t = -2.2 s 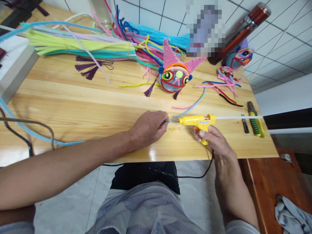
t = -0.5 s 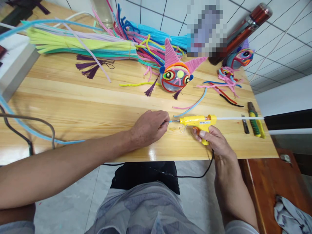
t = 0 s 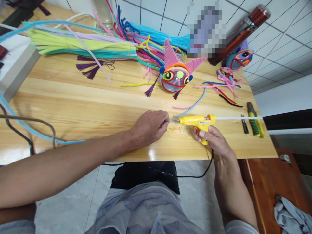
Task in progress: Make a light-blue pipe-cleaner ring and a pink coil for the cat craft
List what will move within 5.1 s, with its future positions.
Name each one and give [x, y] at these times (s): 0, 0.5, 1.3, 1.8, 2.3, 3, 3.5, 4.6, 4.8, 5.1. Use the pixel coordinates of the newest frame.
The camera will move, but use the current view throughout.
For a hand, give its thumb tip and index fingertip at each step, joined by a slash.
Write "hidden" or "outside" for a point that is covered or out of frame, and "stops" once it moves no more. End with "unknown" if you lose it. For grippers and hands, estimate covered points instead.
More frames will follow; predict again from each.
yellow hot glue gun: [201, 122] [201, 122] [201, 121] [204, 120] [211, 117] [219, 113] stops
long light-blue pipe-cleaner strand: [11, 112] [10, 112] [12, 113] [10, 112] [22, 128] [28, 131] [25, 123] [39, 126] stops
short light-blue pipe cleaner: [194, 106] [194, 106] [194, 106] [194, 106] [194, 106] [194, 106] [198, 100] [188, 101] stops

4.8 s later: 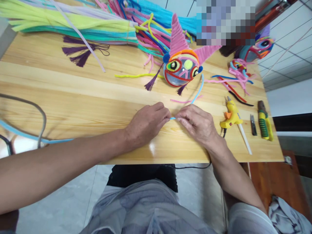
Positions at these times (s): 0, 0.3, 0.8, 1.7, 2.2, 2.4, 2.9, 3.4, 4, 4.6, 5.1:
long light-blue pipe-cleaner strand: [6, 125] [4, 125] outside outside outside outside outside stops

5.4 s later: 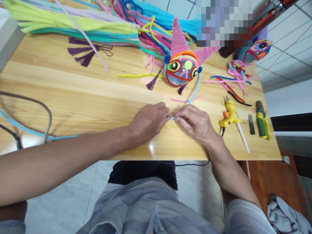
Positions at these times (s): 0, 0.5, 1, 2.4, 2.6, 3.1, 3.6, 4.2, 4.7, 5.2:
long light-blue pipe-cleaner strand: [6, 116] [5, 116] [6, 116] [4, 116] [2, 115] [3, 115] [4, 115] [3, 115] outside outside

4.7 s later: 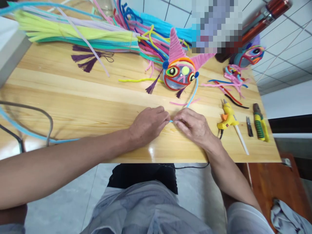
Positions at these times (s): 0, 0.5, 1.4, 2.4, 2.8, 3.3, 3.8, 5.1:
long light-blue pipe-cleaner strand: [6, 117] outside outside outside outside stops

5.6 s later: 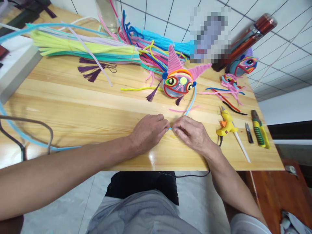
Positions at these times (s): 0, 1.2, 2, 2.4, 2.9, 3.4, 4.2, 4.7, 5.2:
long light-blue pipe-cleaner strand: [4, 114] [5, 114] [5, 114] [7, 115] [7, 116] [7, 116] outside outside [2, 115]
left hand: [166, 128]/[165, 130] [166, 128]/[164, 131] [166, 128]/[163, 131] [166, 128]/[162, 132] [166, 127]/[162, 132] [166, 127]/[163, 132] [164, 129]/[165, 129] [169, 124]/[169, 125] [162, 129]/[159, 129]
right hand: [176, 128]/[173, 130] [178, 130]/[173, 128] [177, 129]/[172, 129] [175, 131]/[169, 130] [175, 132]/[169, 132] [175, 132]/[170, 133] [179, 128]/[174, 128] [183, 122]/[177, 122] [182, 117]/[178, 118]

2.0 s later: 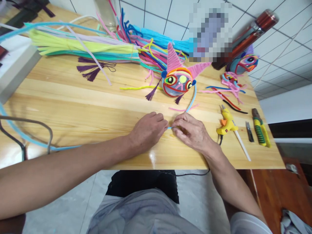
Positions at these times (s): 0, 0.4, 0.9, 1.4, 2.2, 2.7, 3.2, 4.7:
long light-blue pipe-cleaner strand: [4, 114] [6, 115] [6, 115] [7, 116] outside outside [1, 115] [26, 119]
left hand: [166, 127]/[163, 130] [166, 127]/[162, 131] [165, 126]/[162, 131] [166, 126]/[163, 131] [164, 128]/[164, 128] [169, 123]/[168, 123] [162, 128]/[159, 128] [82, 104]/[88, 104]
right hand: [177, 128]/[171, 128] [175, 130]/[168, 129] [175, 131]/[168, 131] [175, 130]/[170, 132] [178, 127]/[174, 127] [182, 121]/[177, 121] [182, 116]/[178, 117] [183, 118]/[180, 120]

